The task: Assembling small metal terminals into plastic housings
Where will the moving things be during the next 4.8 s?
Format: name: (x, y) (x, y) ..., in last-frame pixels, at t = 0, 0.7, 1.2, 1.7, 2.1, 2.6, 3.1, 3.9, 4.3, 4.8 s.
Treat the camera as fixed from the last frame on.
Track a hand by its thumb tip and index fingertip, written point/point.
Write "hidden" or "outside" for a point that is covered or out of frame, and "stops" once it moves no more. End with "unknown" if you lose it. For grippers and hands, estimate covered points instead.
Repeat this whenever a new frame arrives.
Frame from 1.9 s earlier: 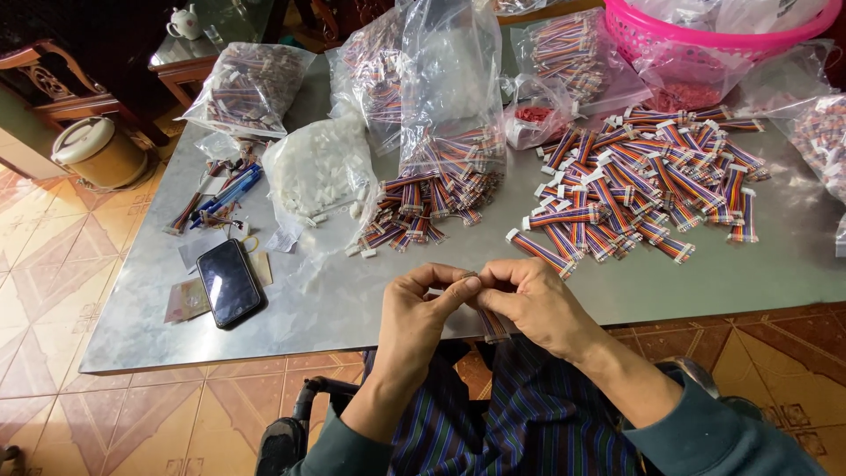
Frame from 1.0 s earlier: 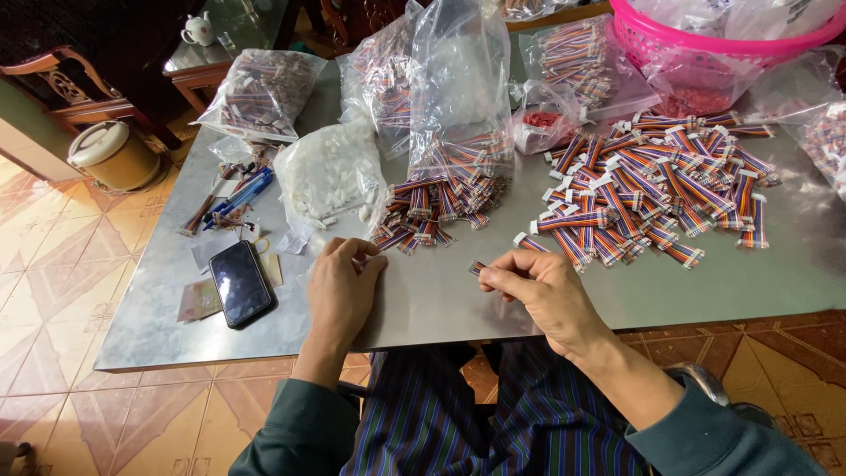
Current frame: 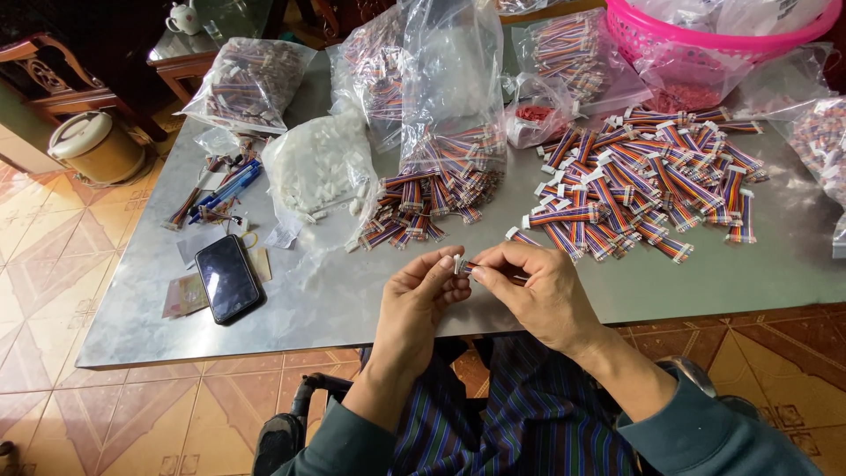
multicolored ribbon cable: (481, 271) (483, 273) (481, 280) (481, 283) (485, 280) (480, 281) (478, 278) (477, 278) (527, 242) (533, 238)
small white plastic housing: (457, 264) (461, 267) (467, 276) (470, 281) (469, 278) (468, 278) (470, 274) (496, 243) (507, 229) (513, 227)
left hand: (450, 259)/(460, 251) (455, 261)/(465, 255) (461, 271)/(466, 261) (468, 284)/(470, 268) (467, 281)/(470, 266) (465, 279)/(470, 264) (464, 267)/(473, 275) (460, 267)/(471, 281) (433, 209)/(402, 198) (405, 203)/(402, 196)
right hand: (476, 272)/(474, 278) (477, 274)/(477, 281) (478, 284)/(487, 301) (480, 284)/(489, 300) (479, 289)/(486, 298) (473, 286)/(476, 293) (474, 278)/(470, 288) (471, 284)/(467, 293) (515, 254)/(521, 232) (530, 248)/(528, 230)

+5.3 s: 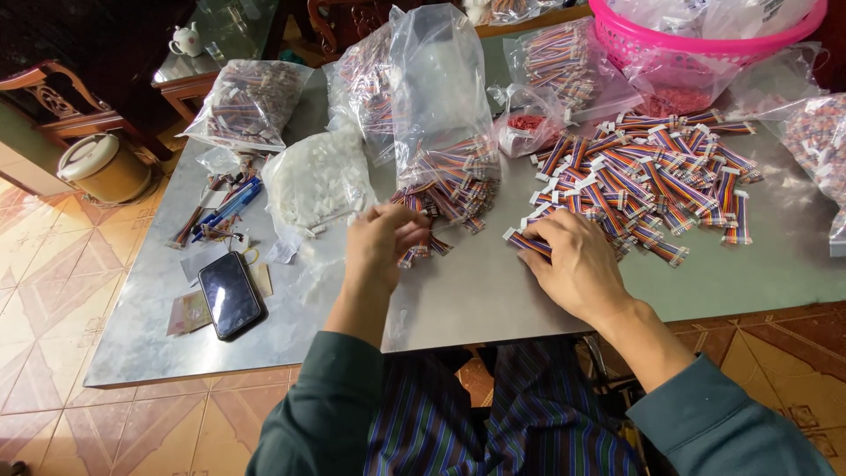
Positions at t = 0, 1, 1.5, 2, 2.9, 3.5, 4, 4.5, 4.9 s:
multicolored ribbon cable: (412, 227) (454, 262) (469, 300) (449, 280) (479, 319) (484, 342) (498, 345) (475, 276) (468, 287)
multicolored ribbon cable: hidden (422, 259) (432, 252) (441, 244) stops
left hand: (421, 218)/(407, 214) (458, 284)/(438, 275) (474, 318)/(449, 307) (452, 301)/(423, 298) (468, 306)/(456, 289) (473, 304)/(471, 305) (475, 299)/(468, 308) (392, 278)/(371, 265) (361, 267)/(351, 264)
right hand: (527, 251)/(524, 235) (470, 236)/(471, 238) (428, 258)/(430, 247) (444, 283)/(445, 284) (465, 302)/(464, 307) (460, 318)/(461, 330) (472, 318)/(491, 334) (476, 280)/(475, 287) (467, 292)/(469, 301)

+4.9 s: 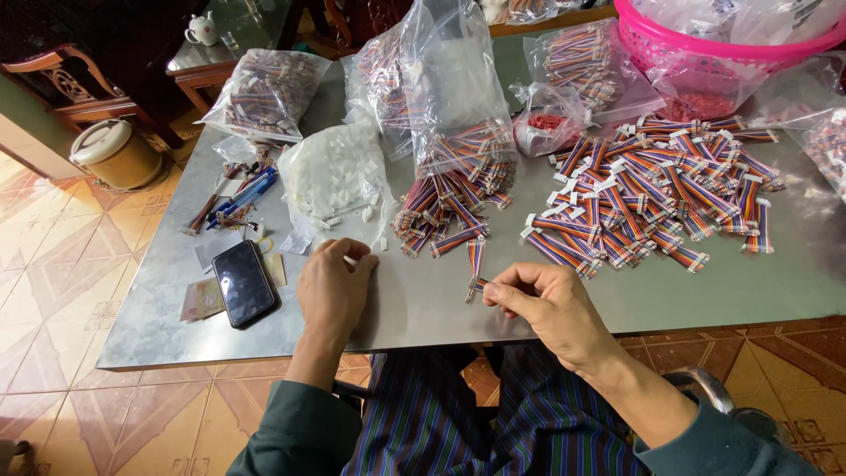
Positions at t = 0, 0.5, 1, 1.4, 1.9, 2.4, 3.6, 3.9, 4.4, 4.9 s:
multicolored ribbon cable: (484, 284) (487, 284) (490, 284) (486, 292) (493, 294) (493, 292) (484, 290) (482, 289) (479, 294) (546, 238)
small white plastic housing: (350, 262) (461, 281) (471, 280) (474, 290) (480, 293) (480, 291) (476, 288) (489, 274) (510, 254) (529, 234)
left hand: (374, 260)/(364, 257) (457, 279)/(463, 276) (466, 274)/(473, 271) (470, 284)/(474, 279) (472, 298)/(479, 283) (477, 297)/(479, 282) (469, 282)/(478, 283) (472, 283)/(480, 298) (470, 281)/(475, 303) (461, 270)/(456, 257)
right hand: (483, 289)/(484, 298) (489, 286)/(491, 298) (488, 285)/(489, 295) (490, 291)/(497, 311) (497, 294)/(500, 314) (501, 292)/(503, 309) (481, 296)/(481, 307) (480, 297)/(482, 308) (476, 302)/(480, 314) (544, 241)/(542, 243)

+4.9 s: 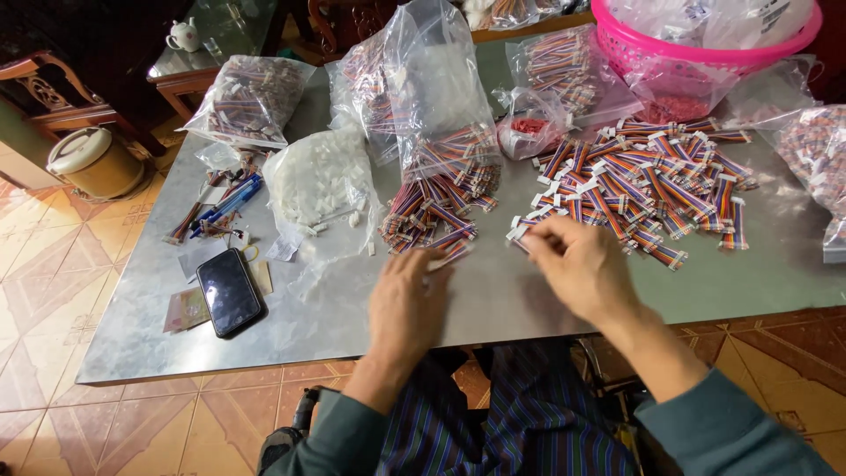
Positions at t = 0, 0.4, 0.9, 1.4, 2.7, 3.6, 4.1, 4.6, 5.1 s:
multicolored ribbon cable: (449, 257) (450, 268) (450, 286) (467, 275) (491, 337) (479, 269) (473, 272) (475, 278) (476, 280)
small white plastic housing: (370, 247) (370, 247) (370, 247) (370, 247) (370, 247) hidden hidden (454, 273) (459, 276)
left hand: (449, 272)/(443, 258) (434, 276)/(431, 270) (438, 297)/(425, 264) (476, 314)/(457, 280) (476, 296)/(470, 300) (417, 260)/(393, 255) (380, 251)/(368, 253) (449, 269)/(454, 263) (456, 273)/(461, 269)
right hand: (530, 241)/(528, 242) (500, 265)/(493, 257) (468, 301)/(467, 296) (465, 298)/(470, 299) (472, 307)/(476, 320) (481, 269)/(483, 278) (478, 278)/(480, 284) (474, 281)/(473, 287) (481, 282)/(480, 290)

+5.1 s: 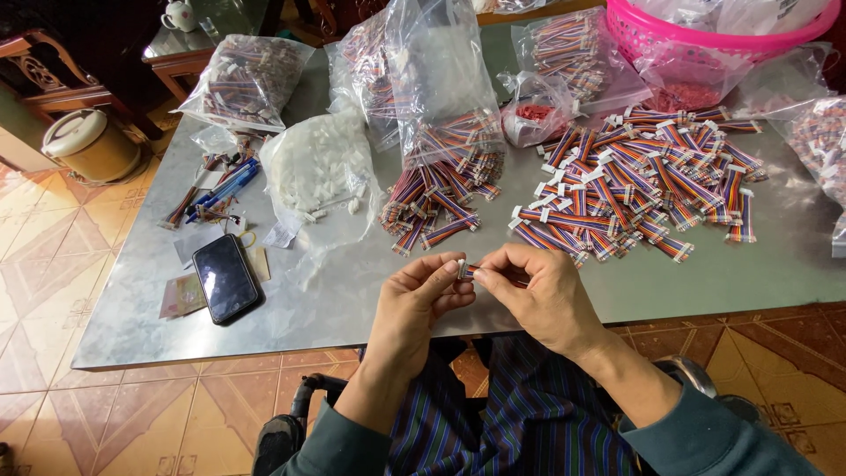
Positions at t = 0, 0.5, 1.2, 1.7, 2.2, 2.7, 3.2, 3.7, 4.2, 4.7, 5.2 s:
multicolored ribbon cable: (477, 271) (477, 279) (480, 280) (493, 281) (478, 277) (474, 281) (473, 276) (539, 238) hidden hidden hidden
multicolored ribbon cable: (448, 230) (448, 230) (448, 230) (448, 230) (448, 230) (448, 230) (448, 230) (448, 230) (458, 221) (440, 231) (469, 265)
small white plastic housing: (460, 267) (465, 276) (468, 279) (469, 277) (466, 274) (485, 256) (502, 239) (518, 224) hidden hidden hidden
left hand: (457, 264)/(462, 259) (461, 279)/(461, 263) (465, 282)/(468, 267) (465, 282)/(467, 267) (459, 269)/(467, 273) (464, 277)/(470, 289) (460, 269)/(466, 289) (433, 250)/(433, 231) (438, 244)/(445, 242) (432, 267)/(420, 234) (469, 299)/(450, 267)
right hand: (482, 273)/(481, 281) (478, 281)/(485, 298) (488, 278)/(488, 291) (480, 291)/(487, 299) (474, 287)/(475, 294) (473, 283)/(473, 294) (467, 281)/(471, 299) (532, 244)/(523, 228) (488, 261)/(463, 224) (478, 248)/(464, 225) (456, 284)/(460, 285)

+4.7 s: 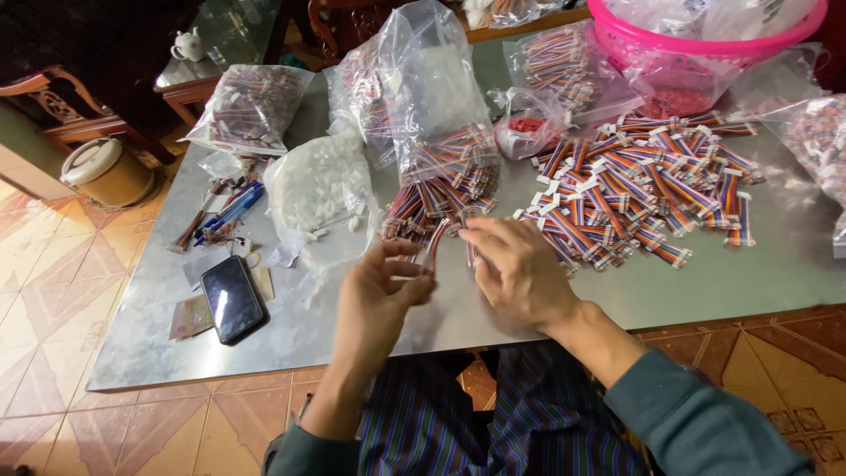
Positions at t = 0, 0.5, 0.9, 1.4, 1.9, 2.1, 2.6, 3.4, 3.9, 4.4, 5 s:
multicolored ribbon cable: (434, 246) (463, 278) (470, 308) (493, 334) (462, 277) (449, 287) (449, 292) (448, 292) (452, 297) (454, 296) (457, 274)
small white plastic housing: hidden hidden hidden hidden hidden hidden hidden hidden hidden (363, 268) (427, 274)
clear bag of white housings: (320, 193) (320, 193) (320, 193) (320, 193) (320, 193) (320, 193) (329, 202) (308, 172) (311, 185) stops
left hand: (429, 281)/(417, 249) (467, 311)/(448, 280) (458, 305)/(453, 281) (469, 291)/(466, 298) (285, 160)/(286, 153) (310, 141)/(282, 120) (294, 153)/(306, 160) (364, 224)/(355, 207) (373, 260)/(369, 254) (378, 270)/(371, 260) (430, 277)/(431, 267)
right hand: (475, 260)/(460, 238) (454, 297)/(457, 298) (461, 295)/(462, 302) (464, 305)/(472, 323) (464, 279)/(462, 288) (458, 289)/(456, 296) (457, 295)/(459, 305) (457, 294)/(459, 306) (460, 299)/(462, 308) (460, 295)/(462, 305) (465, 276)/(464, 286)

